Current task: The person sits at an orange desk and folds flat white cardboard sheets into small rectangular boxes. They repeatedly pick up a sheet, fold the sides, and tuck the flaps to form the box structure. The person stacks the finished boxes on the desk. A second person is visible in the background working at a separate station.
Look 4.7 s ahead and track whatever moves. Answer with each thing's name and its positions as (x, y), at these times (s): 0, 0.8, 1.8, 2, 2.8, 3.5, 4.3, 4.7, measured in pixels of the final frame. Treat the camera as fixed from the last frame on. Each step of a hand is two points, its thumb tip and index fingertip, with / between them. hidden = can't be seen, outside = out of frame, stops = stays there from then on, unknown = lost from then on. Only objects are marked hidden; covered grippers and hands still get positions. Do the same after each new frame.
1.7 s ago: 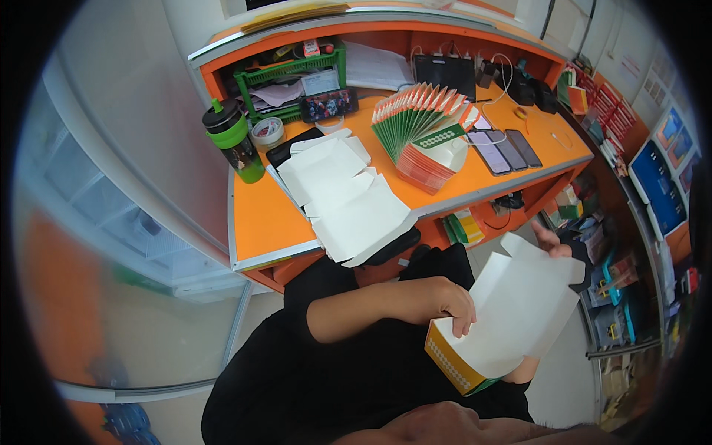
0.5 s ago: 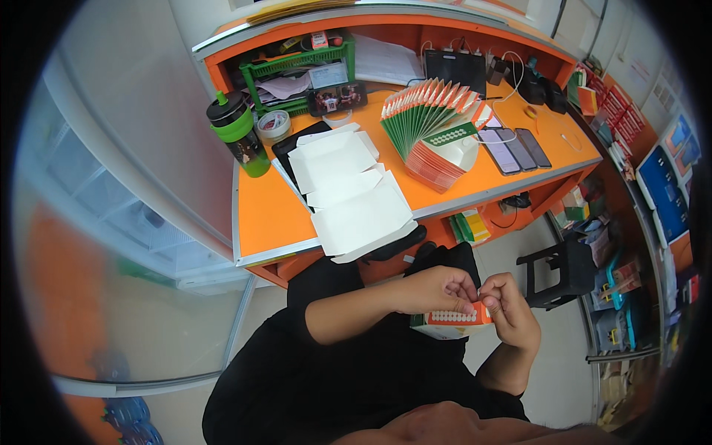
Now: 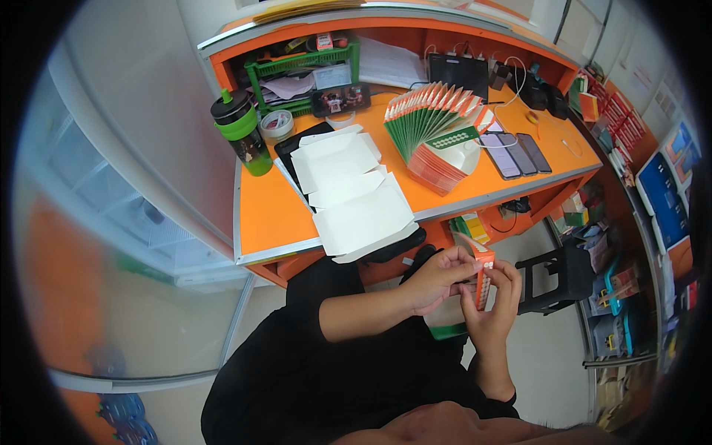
white cardboard food box with orange, green and yellow print: (462, 298) (453, 300) (443, 297) (441, 296) (451, 284) (455, 270) (442, 270) (446, 270)
left hand: (474, 264)/(472, 266) (478, 287)/(478, 284) (475, 291)/(479, 270) (476, 293)/(478, 279) (469, 285)/(472, 268) (465, 279)/(467, 265) (460, 281)/(466, 270) (457, 280)/(463, 269)
right hand: (472, 288)/(491, 270) (491, 288)/(499, 277) (490, 284)/(494, 273) (490, 282)/(493, 273) (488, 285)/(489, 272) (474, 284)/(477, 270) (470, 292)/(475, 278) (470, 290)/(476, 278)

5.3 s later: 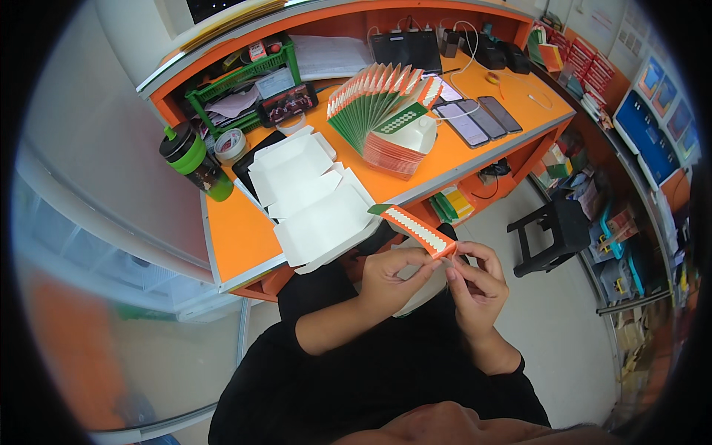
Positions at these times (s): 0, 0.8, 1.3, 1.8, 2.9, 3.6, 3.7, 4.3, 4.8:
white cardboard food box with orange, green and yellow print: (421, 258) (409, 237) (408, 238) (422, 273) (424, 267) (445, 253) (442, 255) (451, 267) (298, 176)
left hand: (433, 267)/(435, 261) (429, 264)/(430, 258) (430, 275)/(435, 265) (447, 286)/(455, 267) (444, 278)/(451, 260) (444, 279)/(456, 270) (450, 282)/(459, 273) (444, 337)/(450, 325) (209, 175)/(167, 176)
right hand: (448, 271)/(450, 259) (438, 272)/(442, 261) (445, 272)/(447, 261) (461, 288)/(464, 281) (453, 283)/(461, 275) (443, 285)/(445, 276) (453, 293)/(453, 283) (511, 272)/(497, 257) (352, 183)/(342, 170)

